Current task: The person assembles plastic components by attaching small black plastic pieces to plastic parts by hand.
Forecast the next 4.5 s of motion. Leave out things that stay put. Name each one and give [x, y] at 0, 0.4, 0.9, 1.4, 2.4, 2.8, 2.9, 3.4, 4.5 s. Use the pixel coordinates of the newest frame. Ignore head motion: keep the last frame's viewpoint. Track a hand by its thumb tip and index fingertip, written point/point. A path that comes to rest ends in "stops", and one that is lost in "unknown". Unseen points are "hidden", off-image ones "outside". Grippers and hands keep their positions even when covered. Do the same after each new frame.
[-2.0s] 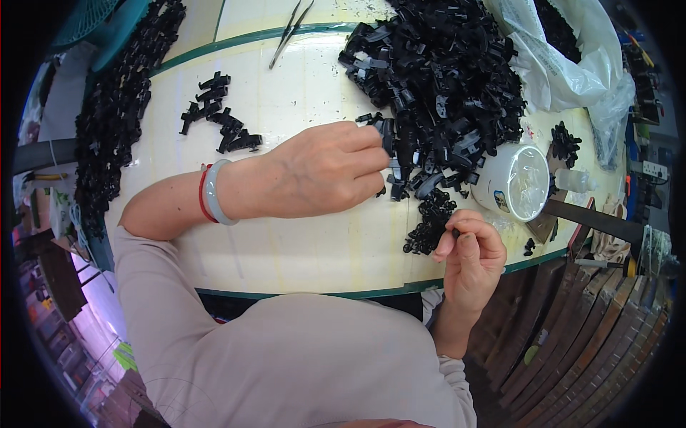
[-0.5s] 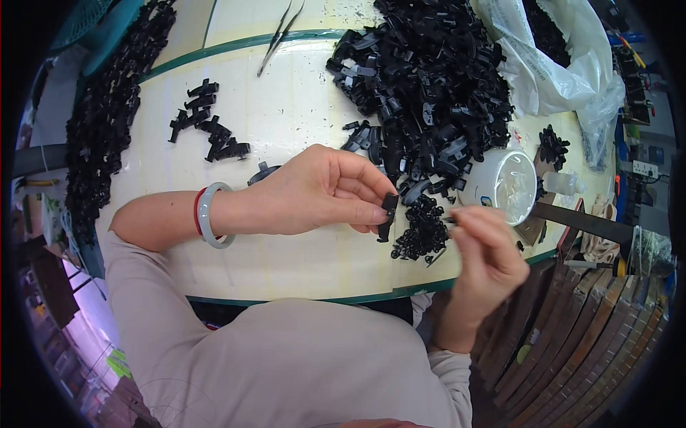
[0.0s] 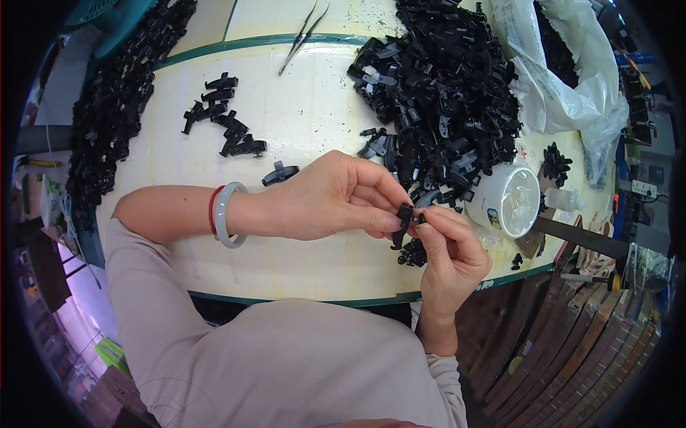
small black plastic piece: [419, 219] [418, 216] [415, 214] [406, 215] hidden hidden hidden hidden hidden
black plastic part: hidden hidden hidden hidden hidden hidden hidden [401, 225] [387, 228]
small black plastic piece: hidden hidden hidden hidden hidden [436, 238] [437, 236] [435, 233] [420, 227]
left hand: [393, 225]/[405, 212] [392, 224]/[406, 208] [391, 221]/[406, 206] [383, 219]/[398, 206] [373, 201]/[400, 198] [369, 213]/[389, 207] [371, 214]/[386, 209] [382, 221]/[394, 227] [415, 225]/[408, 237]
right hand: [417, 228]/[425, 213] [421, 226]/[427, 214] [417, 224]/[421, 212] [403, 225]/[410, 218] [413, 232]/[413, 212] [442, 240]/[444, 240] [445, 241]/[443, 233] [441, 241]/[440, 223] [418, 237]/[428, 224]

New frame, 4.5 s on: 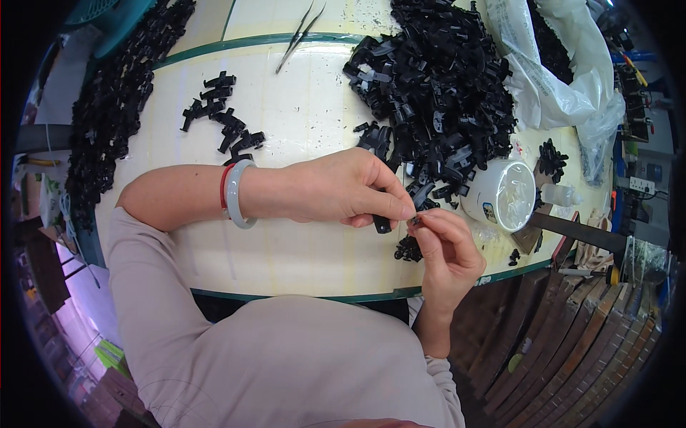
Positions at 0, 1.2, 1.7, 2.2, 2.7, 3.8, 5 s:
black plastic part: [382, 223] [401, 211] [409, 211] [409, 216] [411, 218] [418, 216] hidden
small black plastic piece: [415, 221] [478, 242] [512, 213] [514, 206] [514, 198] [429, 216] hidden
left hand: [409, 219]/[403, 231] [403, 235]/[433, 209] [410, 219]/[445, 205] [410, 218]/[432, 211] [404, 219]/[419, 217] [409, 221]/[425, 219] [300, 196]/[318, 174]
right hand: [413, 232]/[423, 219] [467, 247]/[485, 251] [509, 222]/[522, 218] [516, 216]/[524, 209] [516, 212]/[522, 204] [429, 227]/[440, 216] [408, 264]/[402, 246]

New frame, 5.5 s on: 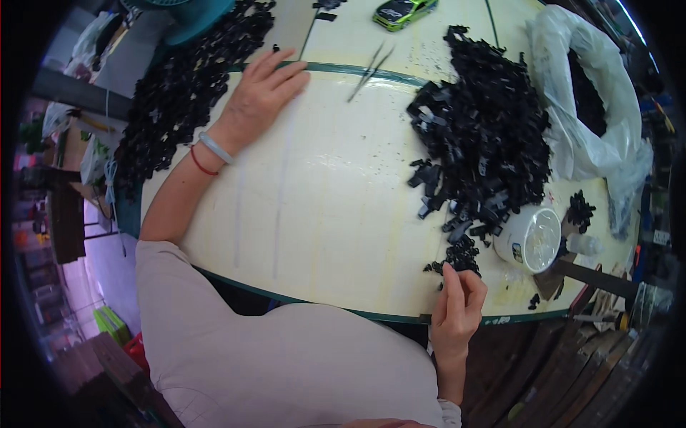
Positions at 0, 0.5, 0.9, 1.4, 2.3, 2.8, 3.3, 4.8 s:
bunch of assembled black plastic parts: [266, 62] [271, 84] stops
black plastic part: hidden hidden hidden hidden hidden [424, 180] [399, 203] [426, 249]
small black plastic piece: hidden [466, 278] hidden hidden [447, 279] [466, 285] [543, 246] [530, 251]
left hand: [292, 91]/[303, 76] [408, 176]/[419, 158] [402, 164]/[406, 157] [513, 307]/[517, 306] [453, 212]/[447, 204] [423, 191]/[420, 166] [390, 205]/[398, 195] [422, 248]/[435, 243]
right hand: [449, 284]/[449, 267] [466, 285]/[468, 268] [442, 289]/[449, 277] [402, 293]/[410, 283] [444, 285]/[454, 275] [466, 292]/[474, 285] [545, 259]/[549, 248] [518, 259]/[530, 252]

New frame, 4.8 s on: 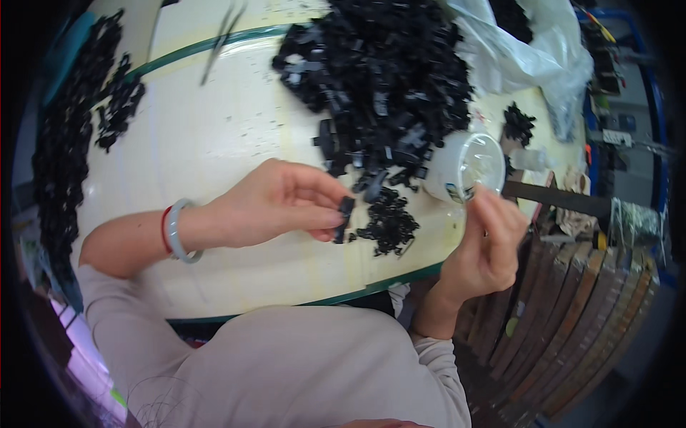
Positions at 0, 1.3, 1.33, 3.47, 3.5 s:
small black plastic piece: [472, 190] [372, 203] [372, 203] hidden hidden
left hand: [336, 220]/[352, 208] [344, 210]/[357, 203] [344, 210]/[357, 203] [508, 161]/[540, 132] [510, 163]/[543, 136]
right hand: [459, 201]/[472, 193] [374, 211]/[380, 201] [374, 211]/[379, 200] [441, 252]/[442, 247] [439, 253]/[439, 248]

